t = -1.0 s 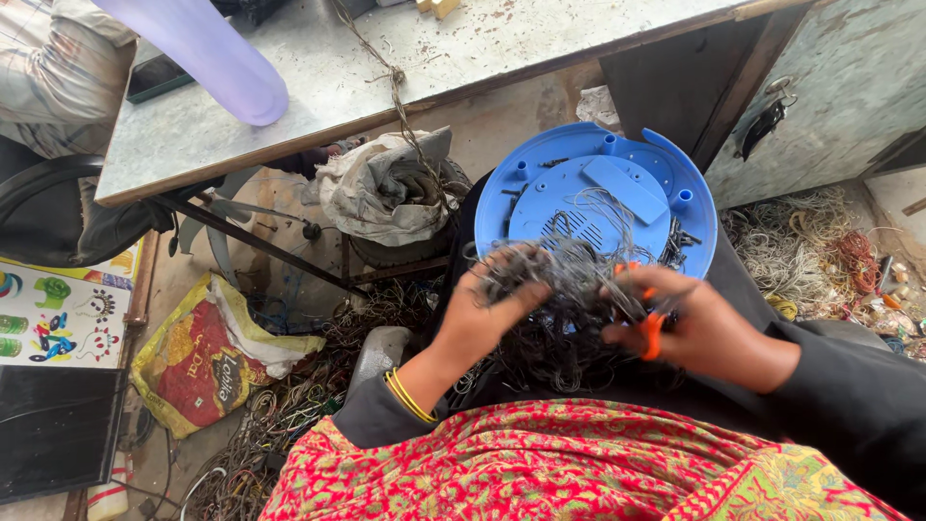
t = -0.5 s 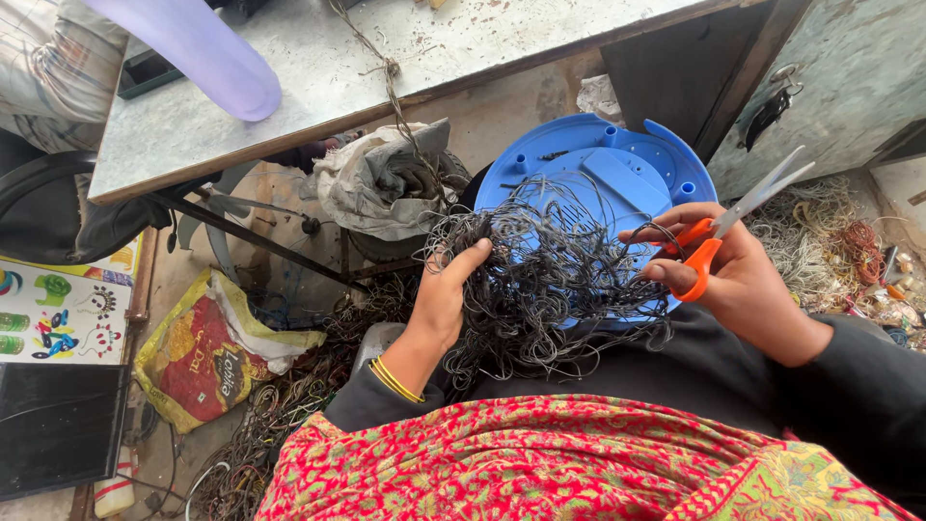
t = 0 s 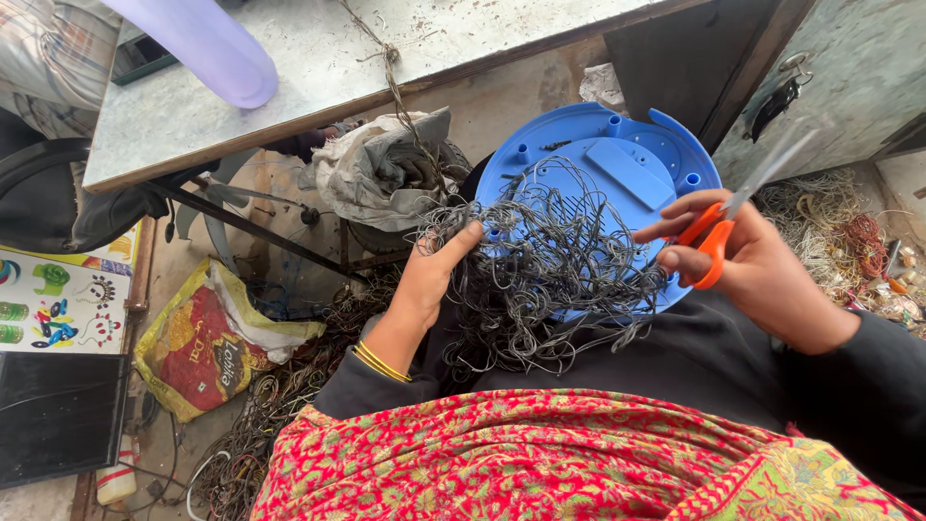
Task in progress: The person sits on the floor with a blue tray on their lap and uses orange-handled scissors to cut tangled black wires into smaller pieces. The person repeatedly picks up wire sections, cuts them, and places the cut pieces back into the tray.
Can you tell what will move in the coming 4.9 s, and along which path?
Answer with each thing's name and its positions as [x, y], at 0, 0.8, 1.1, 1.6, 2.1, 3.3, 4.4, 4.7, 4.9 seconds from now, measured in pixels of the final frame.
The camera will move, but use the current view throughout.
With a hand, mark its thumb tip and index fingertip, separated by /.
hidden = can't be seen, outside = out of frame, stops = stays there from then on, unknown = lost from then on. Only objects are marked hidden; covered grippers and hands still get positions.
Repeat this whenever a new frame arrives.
tangled bundle of black wires: [543, 272] [560, 269] [449, 222] [432, 210] [475, 228] [461, 217] [621, 183] [631, 138] [635, 139]
orange-handled scissors: [723, 217] [674, 257] [752, 196] [734, 206] [626, 292] [679, 236] [737, 156] [741, 127] [743, 129]
left hand: [473, 232]/[480, 226] [533, 285]/[505, 203] [441, 225]/[409, 172] [401, 264]/[430, 219] [451, 236]/[459, 227] [427, 222]/[450, 228] [461, 246]/[558, 242] [456, 228]/[546, 227] [514, 280]/[533, 229]
right hand: [671, 253]/[669, 213] [635, 302]/[621, 254] [694, 233]/[689, 192] [677, 245]/[673, 198] [600, 322]/[583, 266] [631, 275]/[632, 200] [670, 171]/[676, 154] [681, 136]/[699, 114] [684, 144]/[704, 113]

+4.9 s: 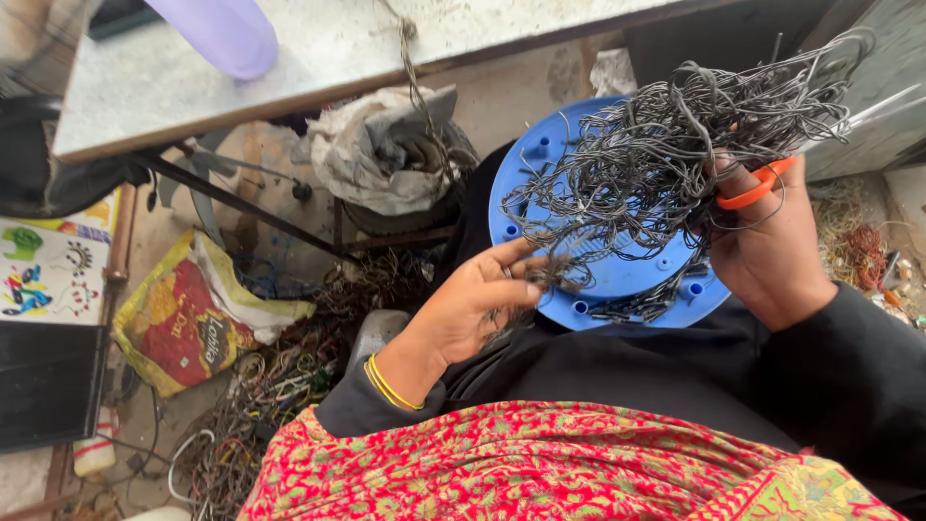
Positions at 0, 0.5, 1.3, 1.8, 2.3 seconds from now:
tangled bundle of black wires: [673, 156] [557, 280] [504, 247] [448, 206] [448, 202]
orange-handled scissors: [789, 156] [643, 298] [711, 261] [696, 226] [644, 261]
left hand: [532, 294]/[554, 241] [482, 266]/[523, 233] [494, 270]/[494, 221] [439, 239]/[441, 215] [430, 241]/[449, 239]
right hand: [724, 167]/[747, 135] [594, 318]/[599, 269] [647, 337]/[646, 184] [672, 270]/[691, 164] [615, 330]/[617, 220]

